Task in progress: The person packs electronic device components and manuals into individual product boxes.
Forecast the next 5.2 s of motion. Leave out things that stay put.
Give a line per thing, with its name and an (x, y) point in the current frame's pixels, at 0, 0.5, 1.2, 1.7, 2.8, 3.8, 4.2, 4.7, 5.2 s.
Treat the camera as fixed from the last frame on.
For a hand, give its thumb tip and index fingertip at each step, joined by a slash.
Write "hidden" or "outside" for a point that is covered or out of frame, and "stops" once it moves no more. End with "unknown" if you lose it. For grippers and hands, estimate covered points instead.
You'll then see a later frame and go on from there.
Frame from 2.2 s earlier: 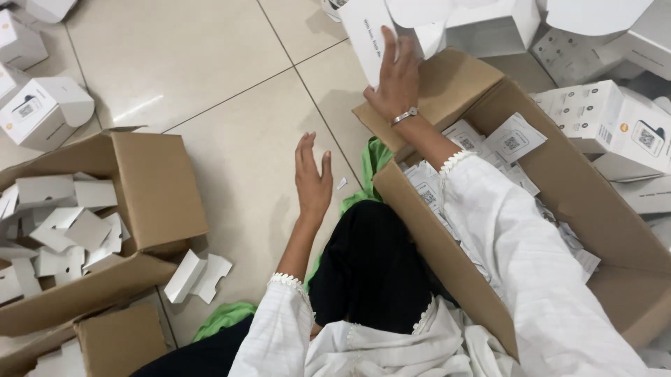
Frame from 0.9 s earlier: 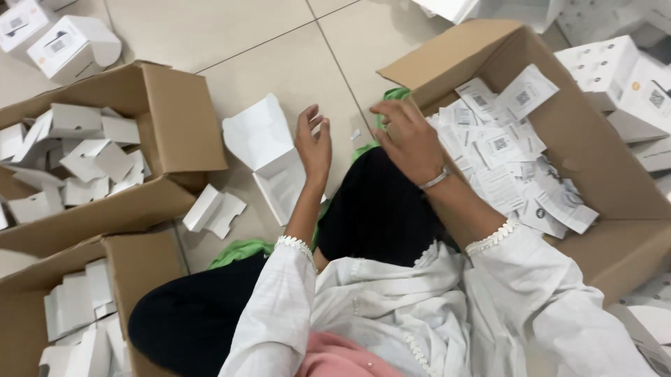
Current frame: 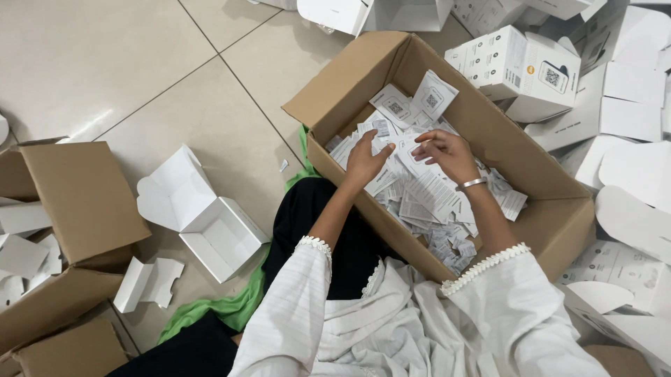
white Jio instruction leaflets: hidden (387, 160) (385, 145) (398, 155) (388, 163) (372, 137) (324, 149) (227, 245) (233, 244)
left hand: (392, 145)/(372, 130) (384, 142)/(371, 136) (373, 163)/(369, 149) (376, 157)/(378, 153) (373, 170)/(370, 157) (358, 148)/(356, 142) (315, 163)/(309, 152) (229, 255)/(226, 247) (235, 251)/(222, 245)
right hand: (422, 144)/(417, 143) (387, 176)/(386, 162) (394, 192)/(413, 147) (428, 153)/(427, 143) (444, 186)/(457, 170) (368, 201)/(358, 185) (363, 163)/(370, 143) (232, 249)/(223, 238) (240, 248)/(236, 236)

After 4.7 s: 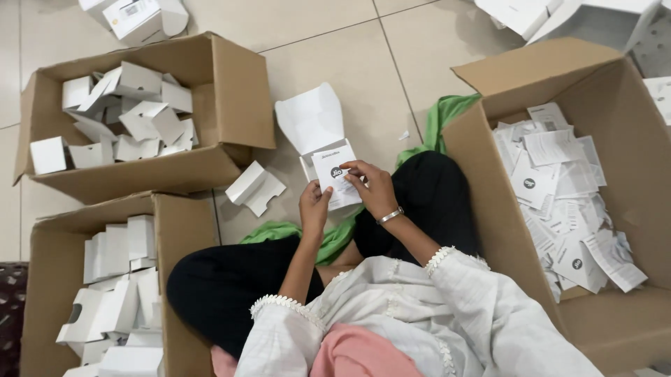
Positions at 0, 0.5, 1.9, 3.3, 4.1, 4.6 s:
white product box with hinged lid: (322, 150) (322, 150) (322, 150) (315, 167) stops
folded white cardboard divider: (255, 188) (255, 188) (302, 176) (311, 178) (314, 181) (310, 186)
left hand: (330, 187)/(329, 181) (328, 189)/(318, 180) (290, 182)/(278, 177) (311, 195)/(288, 182) (300, 207)/(290, 185) (282, 206)/(272, 191)
right hand: (348, 178)/(345, 166) (341, 186)/(341, 175) (316, 185)/(327, 159) (312, 182)/(306, 160) (323, 198)/(312, 182) (271, 200)/(261, 189)

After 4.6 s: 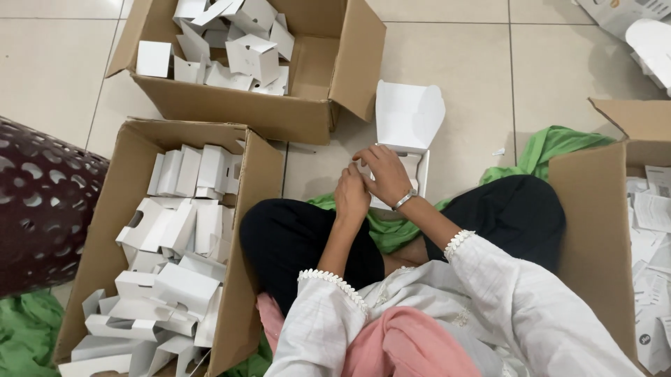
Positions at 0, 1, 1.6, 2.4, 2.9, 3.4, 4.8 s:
folded white cardboard divider: (401, 173) (399, 162) (399, 162) (403, 161) stops
white cardboard insert with finger holes: (253, 58) (251, 50) (292, 53) (420, 146) (375, 98) (369, 100) (377, 105)
left hand: (361, 183)/(356, 165) (270, 81)/(267, 75) (285, 81)/(287, 73) (376, 155)/(394, 146) (359, 132)/(361, 122) (346, 129)/(348, 119) (355, 134)/(360, 122)
right hand: (362, 174)/(357, 160) (330, 121)/(316, 94) (328, 126)/(313, 99) (480, 134)/(477, 138) (394, 183)/(396, 163) (409, 176)/(405, 157) (416, 168)/(402, 172)

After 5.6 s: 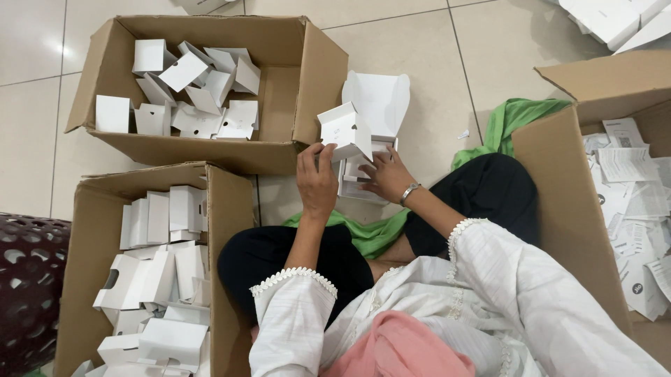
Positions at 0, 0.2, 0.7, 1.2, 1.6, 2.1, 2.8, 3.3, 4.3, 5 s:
white product box with hinged lid: (372, 155) (375, 154) (385, 154) (385, 154) (385, 154) (387, 154) (386, 154) (385, 156) stops
folded white cardboard divider: (362, 171) (375, 180) (375, 180) hidden hidden hidden hidden hidden hidden hidden
white cardboard insert with finger holes: (345, 131) (354, 134) (389, 159) (395, 178) (392, 175) (391, 176) stops
left hand: (326, 155)/(332, 144) (327, 160)/(335, 146) (347, 169)/(359, 158) (358, 178)/(373, 167) (365, 172)/(371, 155) (369, 157)/(366, 140) (374, 164)/(374, 146) (368, 165)/(372, 148) (362, 171)/(371, 154) (363, 169)/(373, 155)
right hand: (362, 186)/(362, 169) (358, 199)/(359, 183) (442, 155)/(432, 158) (400, 157)/(400, 155) (400, 148)/(401, 146) (401, 147)/(402, 147) (405, 154)/(404, 152) (393, 155)/(399, 154) (397, 144)/(399, 149) (397, 148)/(400, 150)

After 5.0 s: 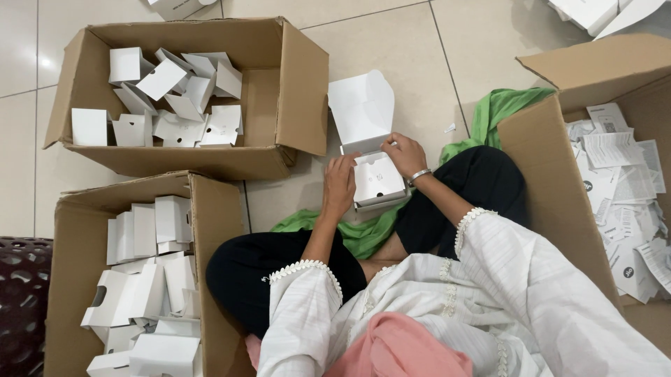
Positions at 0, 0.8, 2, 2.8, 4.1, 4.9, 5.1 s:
white product box with hinged lid: (371, 157) (370, 154) (372, 166) (374, 172) (362, 186) stops
left hand: (350, 169)/(359, 154) (353, 169)/(343, 146) (347, 164)/(341, 143) (348, 162)/(348, 143) (340, 190)/(328, 155) (306, 163)/(327, 168) (311, 162)/(324, 167)
right hand: (383, 145)/(386, 147) (384, 155)/(398, 134) (382, 195)/(406, 144) (379, 196)/(406, 154) (389, 183)/(391, 160) (411, 155)/(393, 156) (409, 156)/(392, 158)

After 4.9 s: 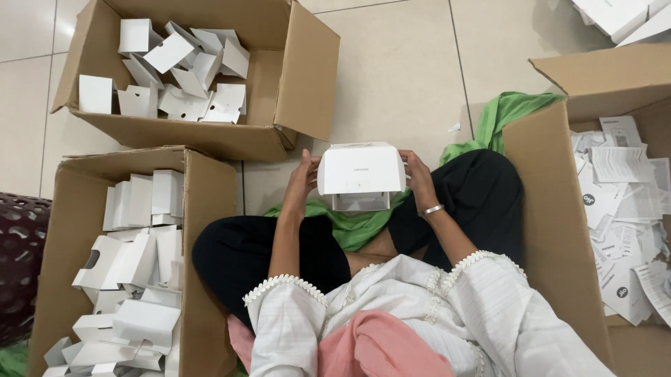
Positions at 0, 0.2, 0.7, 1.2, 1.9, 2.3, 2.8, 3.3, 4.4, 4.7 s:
white product box with hinged lid: (361, 178) (360, 178) (365, 183) (360, 176) (387, 148) hidden hidden hidden hidden hidden
white product box with hinged lid: (616, 15) (616, 15) (616, 15) (616, 15) (616, 15) (616, 15) (616, 15) (616, 15) (499, 21) (414, 76)
left hand: (306, 152)/(327, 160) (311, 152)/(325, 158) (338, 165)/(336, 155) (351, 174)/(338, 149) (337, 162)/(326, 141) (333, 157)/(317, 140) (341, 156)/(330, 139) (472, 71)/(471, 58) (468, 8)/outside (401, 90)/(400, 72)
right hand: (411, 154)/(395, 153) (409, 154)/(393, 156) (400, 159)/(389, 158) (375, 178)/(376, 145) (385, 187)/(354, 160) (367, 30)/outside (366, 118)/(345, 100) (551, 56)/(555, 45) (572, 57)/(568, 55) (543, 66)/(544, 55)

